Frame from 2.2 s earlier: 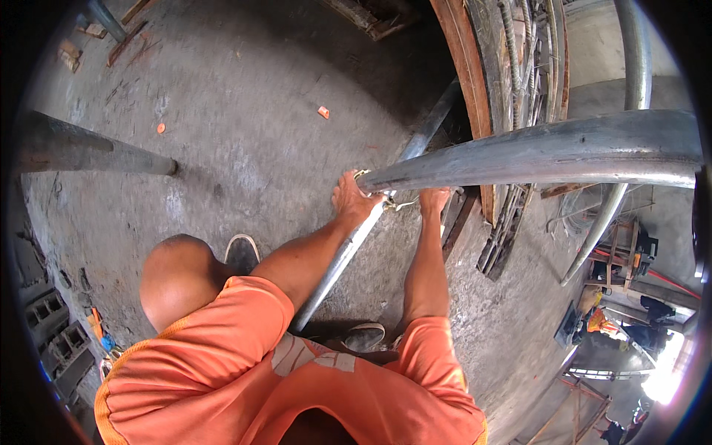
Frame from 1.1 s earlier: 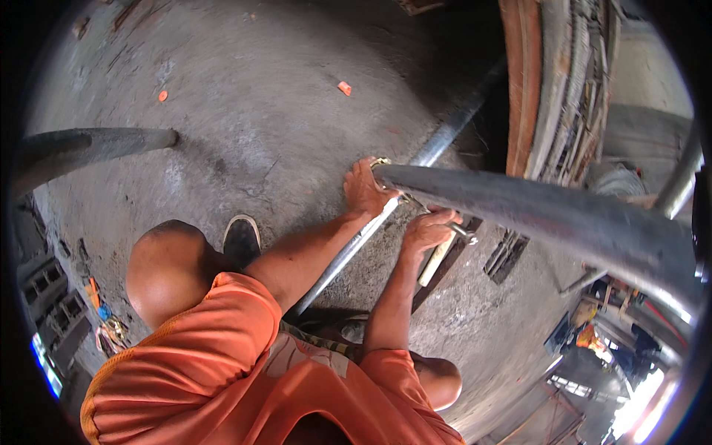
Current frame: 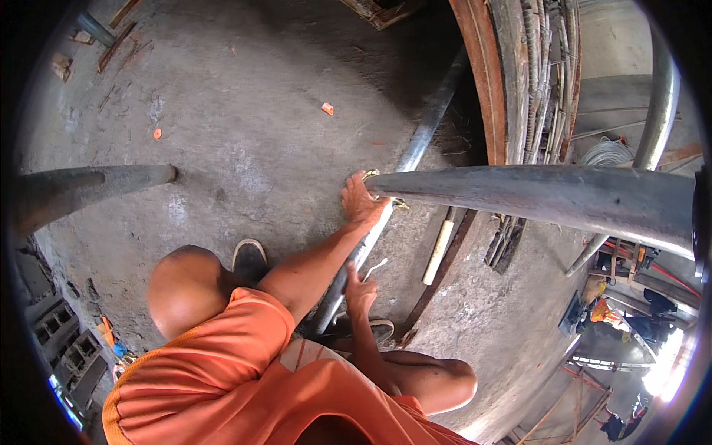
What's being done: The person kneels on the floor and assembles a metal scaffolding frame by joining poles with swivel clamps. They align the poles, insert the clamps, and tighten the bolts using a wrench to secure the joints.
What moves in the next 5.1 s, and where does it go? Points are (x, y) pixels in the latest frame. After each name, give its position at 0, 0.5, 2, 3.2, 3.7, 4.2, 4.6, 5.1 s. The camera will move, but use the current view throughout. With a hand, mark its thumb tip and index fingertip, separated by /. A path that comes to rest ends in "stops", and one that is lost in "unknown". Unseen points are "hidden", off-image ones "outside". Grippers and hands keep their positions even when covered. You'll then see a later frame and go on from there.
silver ring wrench: (370, 273) (359, 296) stops
brass swivel clamp: (380, 191) (378, 191) (375, 189) (366, 187) (377, 190) (389, 191) stops
galvanized steel pipe: (386, 211) (387, 209) (382, 209) (370, 204) (410, 163) stops
left hand: (392, 198)/(361, 172) (389, 202)/(363, 173) (352, 180)/(355, 182) (344, 180)/(345, 180) (353, 186)/(356, 185) (353, 193)/(362, 186) stops
right hand: (351, 264)/(360, 280) (330, 280)/(351, 286) (326, 273)/(343, 277) (330, 251)/(354, 251) (379, 240)/(388, 238) (343, 180)/(346, 179) (346, 179)/(348, 178) (344, 175)/(346, 173)

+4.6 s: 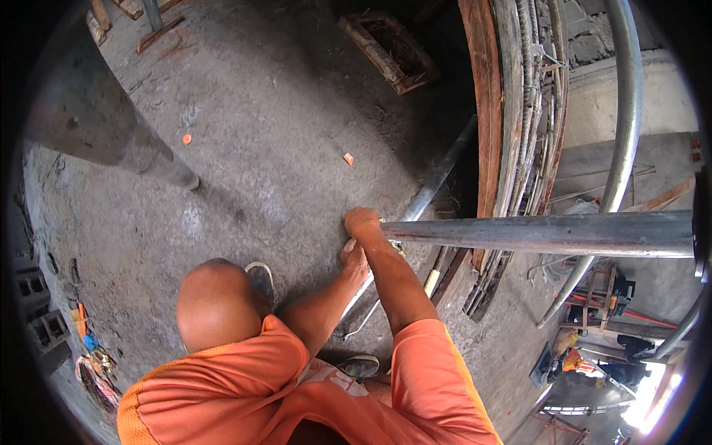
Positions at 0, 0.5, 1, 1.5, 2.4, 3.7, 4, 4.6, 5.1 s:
brass swivel clamp: (389, 240) (390, 243) (389, 245) (388, 244) (379, 238) stops
right hand: (351, 224)/(352, 223) (350, 220)/(351, 218) (351, 222)/(351, 222) (350, 223)/(350, 220) (345, 222)/(346, 222) (342, 233)/(344, 227) (345, 236)/(348, 229) (342, 227)/(348, 224) (377, 303)/(382, 310)

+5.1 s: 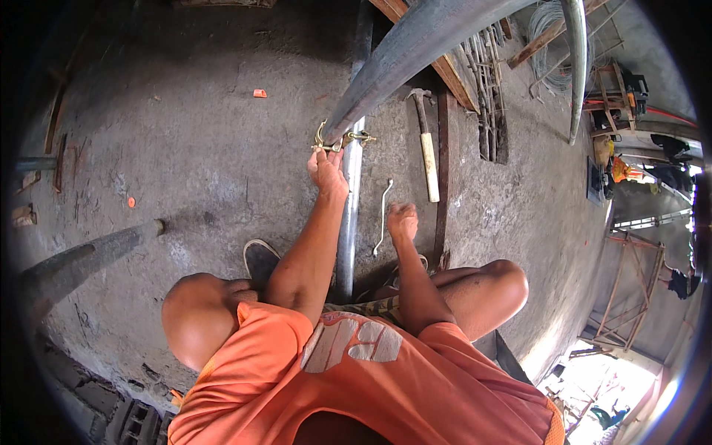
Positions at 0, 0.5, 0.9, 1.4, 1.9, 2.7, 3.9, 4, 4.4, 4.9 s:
silver ring wrench: (383, 217) (396, 194) (389, 148) (310, 103) (308, 104) (298, 196) (312, 199) (310, 205) (285, 212) (301, 117)
left hand: (317, 148)/(321, 146) (320, 146)/(326, 143) (324, 145)/(330, 145) (327, 143)/(330, 143) (326, 144)/(328, 144) (326, 148)/(329, 147) (326, 146)/(328, 148) (326, 146)/(328, 148) stops
right hand: (388, 201)/(398, 204) (388, 193)/(391, 199) (383, 147)/(372, 151) (300, 91)/(307, 94) (301, 91)/(308, 89) (301, 219)/(297, 209) (315, 197)/(314, 190) (316, 208)/(315, 201) (281, 215)/(279, 213) (289, 99)/(297, 92)

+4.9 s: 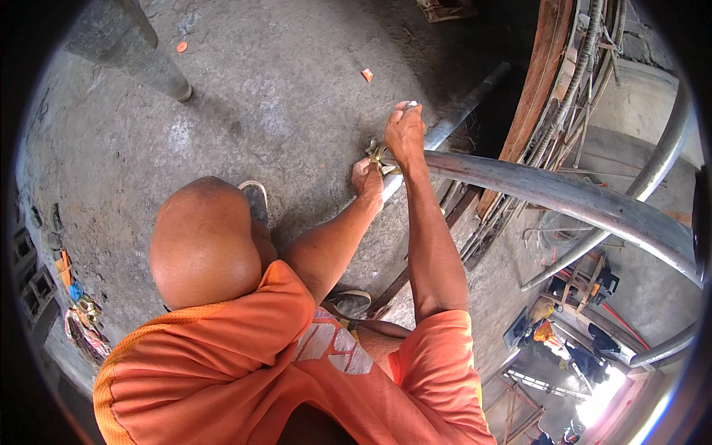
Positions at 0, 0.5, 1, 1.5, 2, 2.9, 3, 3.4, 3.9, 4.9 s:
silver ring wrench: (395, 129) (401, 124) (391, 145) (328, 169) (328, 154) (319, 132) (329, 127) (346, 120) (327, 153) (333, 129)
brass swivel clamp: (382, 159) (383, 161) (409, 180) (389, 162) stops
left hand: (375, 160)/(371, 157) (374, 158)/(363, 152) (375, 158)/(367, 151) (353, 148)/(352, 140) (334, 156)/(340, 141) (343, 138)/(337, 135) (345, 136)/(338, 138) (354, 136)/(348, 136) (331, 159)/(337, 138) (345, 137)/(339, 137)
right hand: (397, 107)/(403, 106) (403, 104)/(405, 105) (389, 137)/(397, 130) (305, 202)/(312, 183) (314, 206)/(321, 197) (342, 195)/(369, 195) stops

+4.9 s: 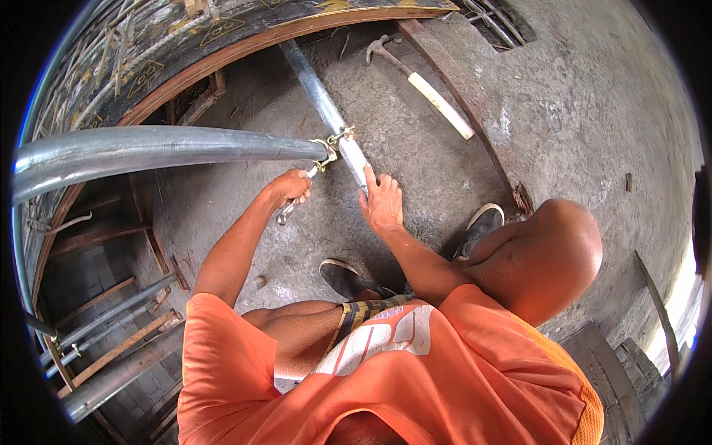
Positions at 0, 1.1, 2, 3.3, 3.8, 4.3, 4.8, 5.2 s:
silver ring wrench: (298, 194) (311, 206) (318, 191) (329, 200) (306, 205) (289, 199) (282, 180) (317, 205)
left hand: (308, 183)/(309, 186) (313, 194)/(310, 184) (320, 192)/(308, 179) (337, 196)/(324, 192) (308, 196)/(307, 203) (301, 190)/(302, 197) (300, 173)/(304, 181) (325, 192)/(319, 192)

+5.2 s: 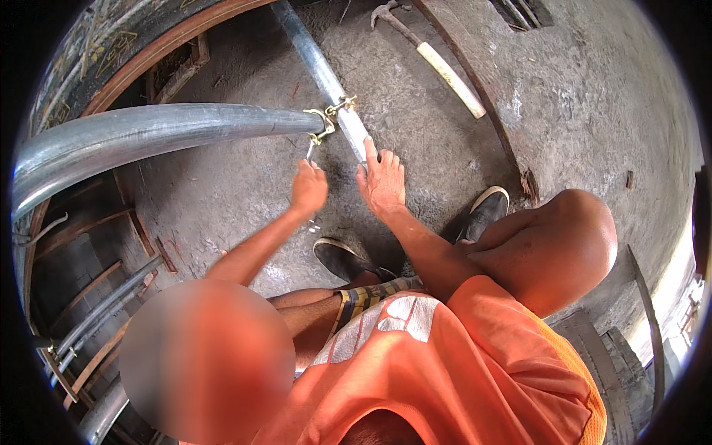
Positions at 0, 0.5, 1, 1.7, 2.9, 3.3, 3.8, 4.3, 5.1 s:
silver ring wrench: (310, 180) (309, 178) (284, 180) (276, 160) (283, 179) (277, 164) (293, 173) (320, 175) (282, 178)
left hand: (319, 166)/(312, 166) (315, 170)/(308, 172) (294, 166)/(294, 177) (294, 150)/(299, 158) (294, 166)/(287, 172) (293, 153)/(284, 166) (304, 161)/(299, 171) (322, 167)/(316, 169) (295, 163)/(287, 170)

